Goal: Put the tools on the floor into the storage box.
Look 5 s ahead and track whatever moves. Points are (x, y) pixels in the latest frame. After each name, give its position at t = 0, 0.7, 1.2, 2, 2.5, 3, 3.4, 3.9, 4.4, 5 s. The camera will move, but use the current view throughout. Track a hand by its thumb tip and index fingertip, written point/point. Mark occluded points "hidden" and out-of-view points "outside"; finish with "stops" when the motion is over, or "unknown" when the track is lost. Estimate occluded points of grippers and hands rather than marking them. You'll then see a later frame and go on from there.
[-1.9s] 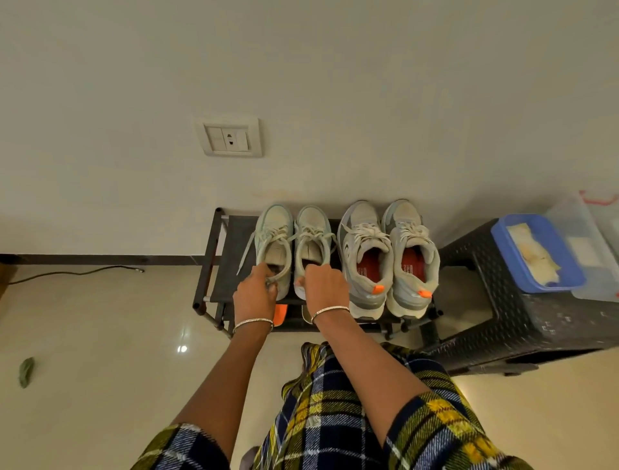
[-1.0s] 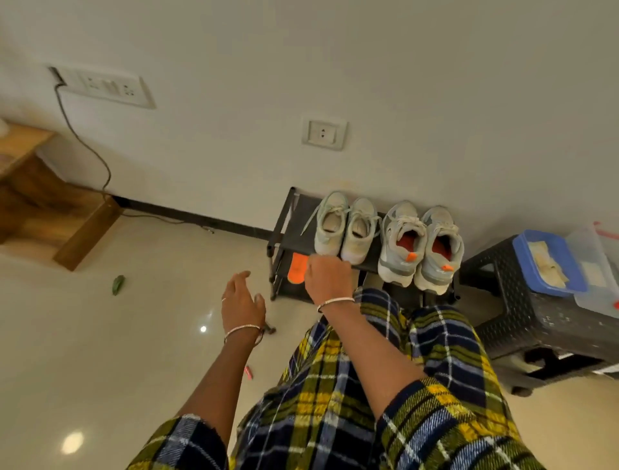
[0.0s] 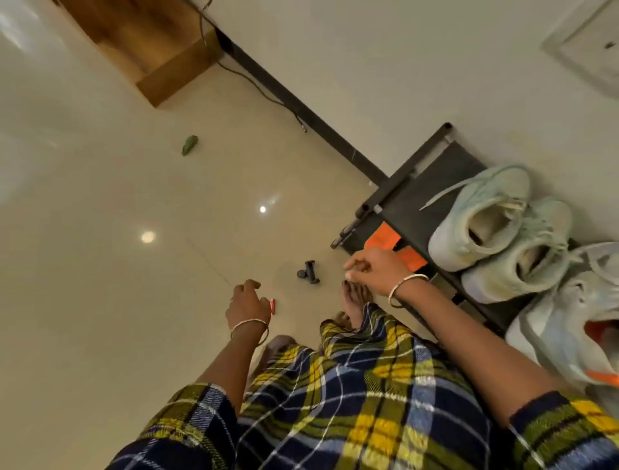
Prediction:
black phone holder clamp: (309, 272) (309, 272) (307, 274) (321, 268) (343, 243) (546, 435) hidden hidden outside outside
red battery: (273, 306) (273, 306) (273, 302) (281, 278) (293, 245) (428, 357) outside hidden outside outside
left hand: (262, 300)/(257, 287) (272, 297)/(263, 305) (272, 298)/(265, 304) (285, 277)/(280, 275) (300, 254)/(292, 250) (448, 406)/(439, 375) unknown
right hand: (351, 275)/(347, 274) (330, 273)/(323, 271) (313, 291)/(307, 259) (320, 281)/(323, 258) (336, 269)/(339, 221) outside/(618, 429) unknown

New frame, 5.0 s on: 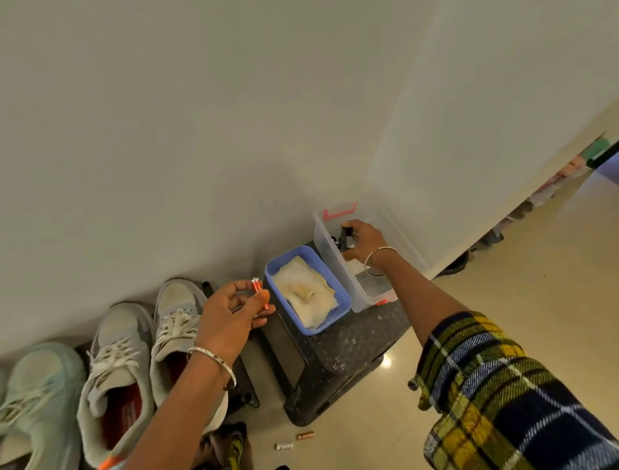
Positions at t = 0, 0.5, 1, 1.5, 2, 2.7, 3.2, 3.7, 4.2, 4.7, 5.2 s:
red battery: (260, 292) (267, 287) (270, 290) (320, 308) (359, 254) hidden hidden hidden (333, 265) stops
left hand: (265, 291)/(260, 285) (272, 287)/(269, 281) (274, 289)/(271, 282) (325, 317)/(321, 299) (296, 290)/(296, 287) (281, 316)/(285, 312) (268, 347)/(270, 343) (297, 421)/(300, 420) (288, 436)/(287, 442) (283, 437)/(282, 434) (279, 439)/(282, 433)
right hand: (342, 262)/(344, 229) (341, 258)/(342, 222) (343, 255)/(342, 224) (332, 302)/(330, 292) (367, 253)/(372, 251) (337, 253)/(352, 262) (411, 360)/(412, 358) outside outside outside (321, 463)/(320, 464)

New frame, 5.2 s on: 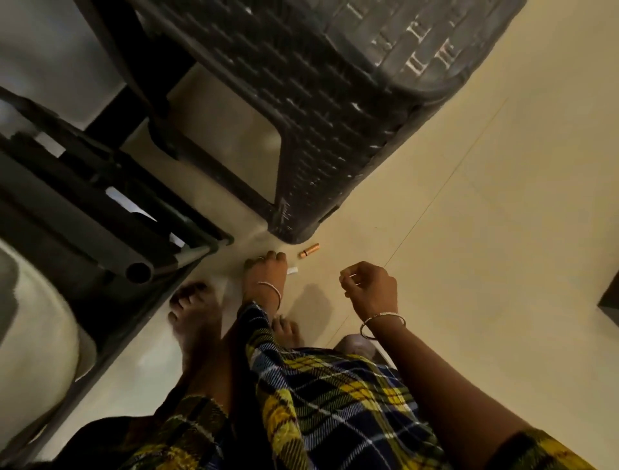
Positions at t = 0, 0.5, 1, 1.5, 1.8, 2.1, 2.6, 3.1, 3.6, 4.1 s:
copper-colored battery: (309, 251) (308, 252) (328, 253) (533, 217) hidden hidden outside hidden hidden hidden
white battery: (291, 270) (283, 266) (314, 268) outside hidden hidden hidden hidden hidden hidden
left hand: (276, 268)/(277, 260) (280, 271)/(271, 269) (309, 273)/(302, 264) outside unknown
right hand: (343, 277)/(342, 279) (317, 257)/(312, 243) (325, 263)/(332, 260) (539, 223)/(537, 212) unknown

